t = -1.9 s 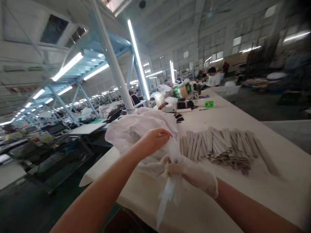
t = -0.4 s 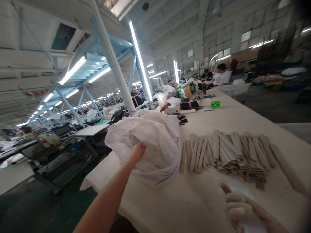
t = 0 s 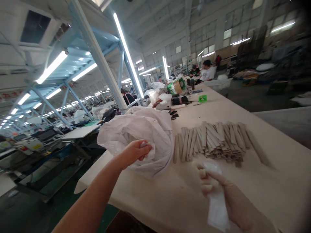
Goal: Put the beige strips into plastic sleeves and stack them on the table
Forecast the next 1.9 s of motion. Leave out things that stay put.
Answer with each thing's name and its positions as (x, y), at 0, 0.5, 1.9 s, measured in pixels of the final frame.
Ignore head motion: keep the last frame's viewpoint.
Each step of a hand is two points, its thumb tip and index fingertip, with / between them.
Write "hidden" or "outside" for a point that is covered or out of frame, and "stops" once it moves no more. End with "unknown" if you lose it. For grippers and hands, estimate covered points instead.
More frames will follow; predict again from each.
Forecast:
bunch of clear plastic sleeves: (216, 193) (200, 205) (214, 221)
left hand: (155, 147)/(149, 152) (189, 163)/(184, 168) (206, 226)/(208, 194)
right hand: (205, 170)/(199, 165) (186, 192)/(189, 207) (199, 189)/(193, 186)

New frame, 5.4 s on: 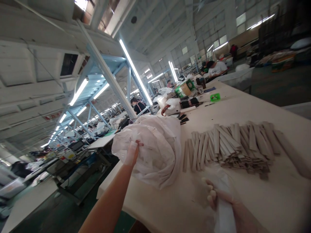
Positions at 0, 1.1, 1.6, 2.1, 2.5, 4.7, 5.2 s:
bunch of clear plastic sleeves: (224, 206) (213, 199) (208, 209) outside (230, 217) outside outside
left hand: (140, 139)/(141, 142) (195, 144)/(204, 144) (194, 150)/(196, 151) (197, 156)/(195, 157) (219, 171)/(223, 178) outside/(272, 232) outside

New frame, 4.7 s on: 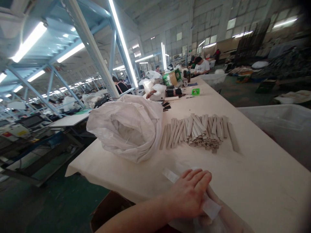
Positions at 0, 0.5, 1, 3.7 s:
bunch of clear plastic sleeves: (204, 204) (199, 202) (209, 195) (208, 199)
left hand: (212, 208)/(214, 179) (211, 231)/(212, 186) (180, 175)/(185, 172) (204, 185)/(211, 185)

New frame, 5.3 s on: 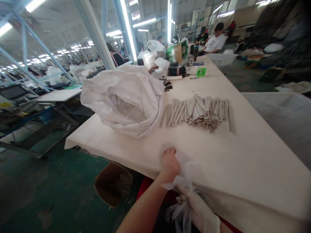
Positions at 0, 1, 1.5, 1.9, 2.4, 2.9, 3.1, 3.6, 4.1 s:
bunch of clear plastic sleeves: (182, 188) (206, 165) (206, 166) (205, 169) (223, 178) (235, 151) (239, 142) (240, 130) (224, 132)
handful of beige strips: hidden hidden hidden hidden hidden hidden hidden (173, 113) (173, 122)
left hand: (176, 157)/(178, 155) (196, 148)/(197, 152) (202, 157)/(199, 153) (194, 148)/(194, 152) (235, 194)/(247, 182) (196, 153)/(201, 155) (178, 124)/(179, 125) (178, 113)/(175, 112) (180, 118)/(178, 117)
right hand: (176, 183)/(180, 188) (201, 157)/(202, 161) (203, 149)/(201, 163) (199, 161)/(205, 176) unknown

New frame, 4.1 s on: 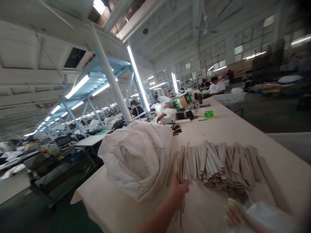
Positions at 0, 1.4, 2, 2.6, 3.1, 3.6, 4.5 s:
bunch of clear plastic sleeves: (262, 218) outside outside outside outside outside (280, 232)
handful of beige strips: (180, 184) (233, 218) (221, 211) (219, 208) (222, 212) (221, 229) outside
left hand: (189, 179)/(186, 177) outside/(243, 232) (235, 223)/(233, 221) (229, 221)/(226, 219) (234, 227)/(226, 224) (229, 228)/outside outside
right hand: (234, 207)/(235, 204) (249, 213)/(234, 214) (244, 217)/(242, 232) (235, 229)/outside (231, 232)/outside (264, 210)/(263, 214) (263, 211)/(257, 212)

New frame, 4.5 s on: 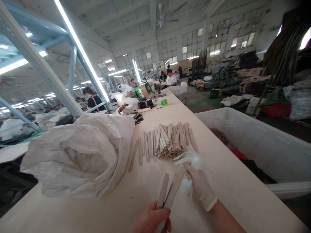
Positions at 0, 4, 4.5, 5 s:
bunch of clear plastic sleeves: (190, 172) (195, 228) (187, 229) outside
handful of beige strips: (164, 202) (149, 188) (167, 204) (169, 197)
left hand: (170, 212)/(170, 217) (155, 185)/(152, 191) (178, 213)/(174, 207) (180, 198)/(178, 201)
right hand: (184, 163)/(183, 165) (185, 197)/(181, 194) (172, 205)/(173, 212) (221, 211)/outside

